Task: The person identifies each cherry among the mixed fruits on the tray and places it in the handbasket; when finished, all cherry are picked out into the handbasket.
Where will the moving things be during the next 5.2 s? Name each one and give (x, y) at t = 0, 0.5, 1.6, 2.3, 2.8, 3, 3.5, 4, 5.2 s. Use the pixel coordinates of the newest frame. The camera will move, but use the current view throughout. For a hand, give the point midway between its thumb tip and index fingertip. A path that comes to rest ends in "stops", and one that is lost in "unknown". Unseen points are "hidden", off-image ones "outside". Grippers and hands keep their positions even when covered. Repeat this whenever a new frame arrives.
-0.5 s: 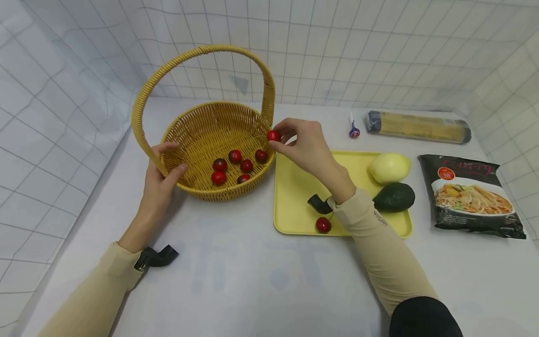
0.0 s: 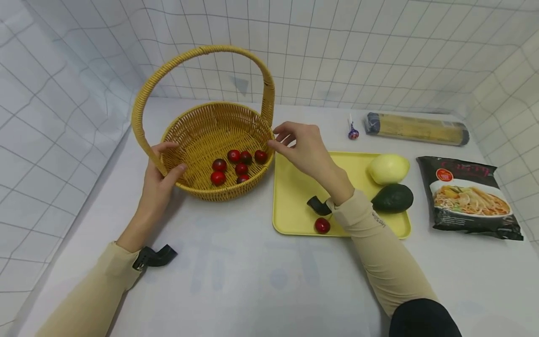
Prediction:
dark red cherry: (322, 226) (322, 226) (322, 226) (322, 226) (316, 220) (315, 219) (314, 209) (313, 186) (254, 105)
right hand: (262, 140) (266, 144) (295, 189) (310, 221) (307, 223) (307, 222) (306, 214) (303, 190) (244, 109)

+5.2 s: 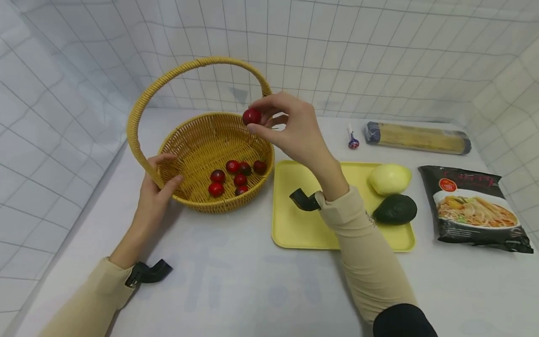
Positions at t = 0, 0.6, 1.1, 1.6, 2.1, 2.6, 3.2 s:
dark red cherry: (251, 117) (259, 137) (240, 144) stops
left hand: (170, 165) (172, 165) (170, 164) (170, 165) (169, 165) (169, 163) (162, 148)
right hand: (243, 120) (249, 142) (247, 142) (248, 142) (267, 150) (308, 174) (345, 170)

